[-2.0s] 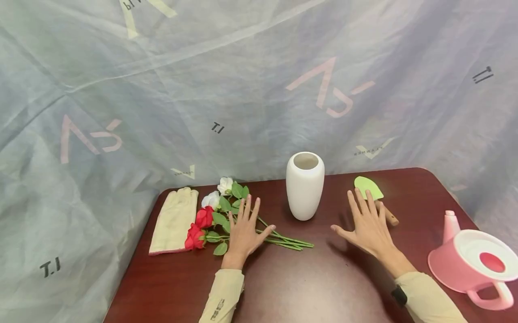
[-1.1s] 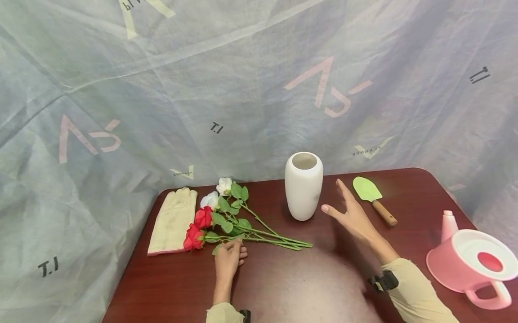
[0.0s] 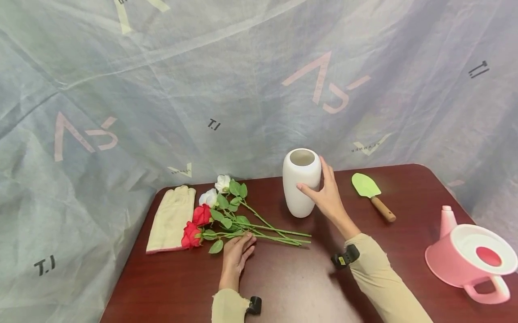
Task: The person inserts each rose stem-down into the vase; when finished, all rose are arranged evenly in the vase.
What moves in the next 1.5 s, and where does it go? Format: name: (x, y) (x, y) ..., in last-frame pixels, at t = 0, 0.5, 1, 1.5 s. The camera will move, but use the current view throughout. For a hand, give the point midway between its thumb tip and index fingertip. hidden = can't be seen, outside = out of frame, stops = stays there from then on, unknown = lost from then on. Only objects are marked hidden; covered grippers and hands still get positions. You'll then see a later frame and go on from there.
large red rose: (225, 235) (226, 235) (222, 234) (203, 211)
left hand: (254, 233) (252, 235) (243, 236) (227, 208)

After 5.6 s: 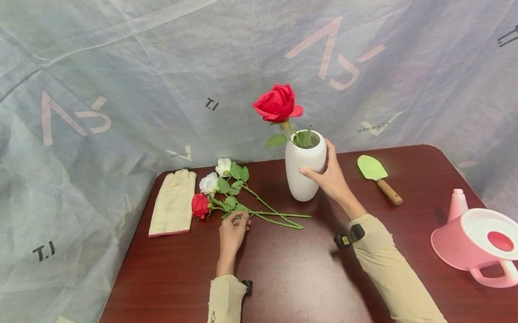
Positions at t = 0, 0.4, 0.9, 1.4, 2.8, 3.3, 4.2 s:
smaller red rose: (228, 208) (228, 208) (228, 208) (228, 208) (213, 194) (195, 160) (226, 99)
left hand: (250, 214) (261, 221) (257, 218) (260, 214) (233, 198) (221, 158) (258, 112)

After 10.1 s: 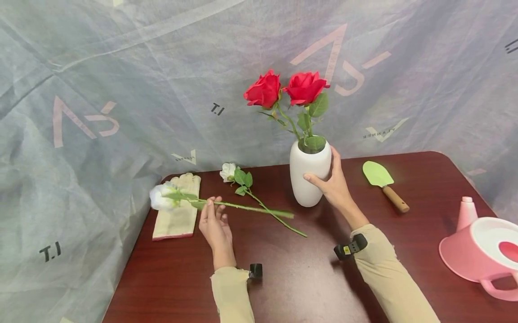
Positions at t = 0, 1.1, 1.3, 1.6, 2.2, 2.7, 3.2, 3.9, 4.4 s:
bluish-white rose: (202, 201) (195, 171) (195, 166) (198, 160) (221, 140) (241, 134) (266, 130) (286, 145) (288, 143)
left hand: (216, 198) (209, 162) (214, 156) (219, 148) (249, 134) (273, 135) (293, 135) (289, 152) (270, 218)

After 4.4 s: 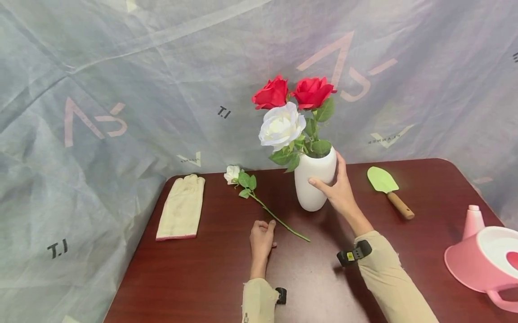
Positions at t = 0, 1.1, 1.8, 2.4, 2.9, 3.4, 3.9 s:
cream-white rose: (253, 196) (254, 196) (245, 204) (210, 204) (176, 216) (226, 190) (264, 170)
left hand: (274, 222) (262, 198) (252, 203) (220, 202) (193, 210) (247, 181) (280, 163)

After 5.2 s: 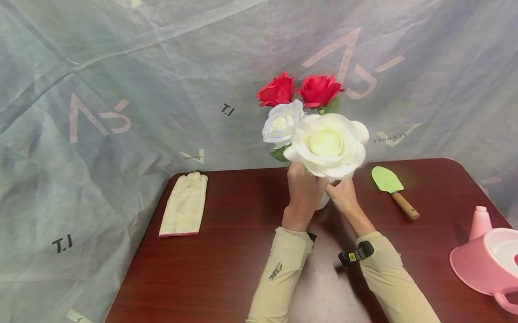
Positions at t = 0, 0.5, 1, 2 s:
cream-white rose: (322, 156) (335, 146) (329, 139) (322, 146)
left hand: (328, 162) (331, 152) (330, 155) (274, 252)

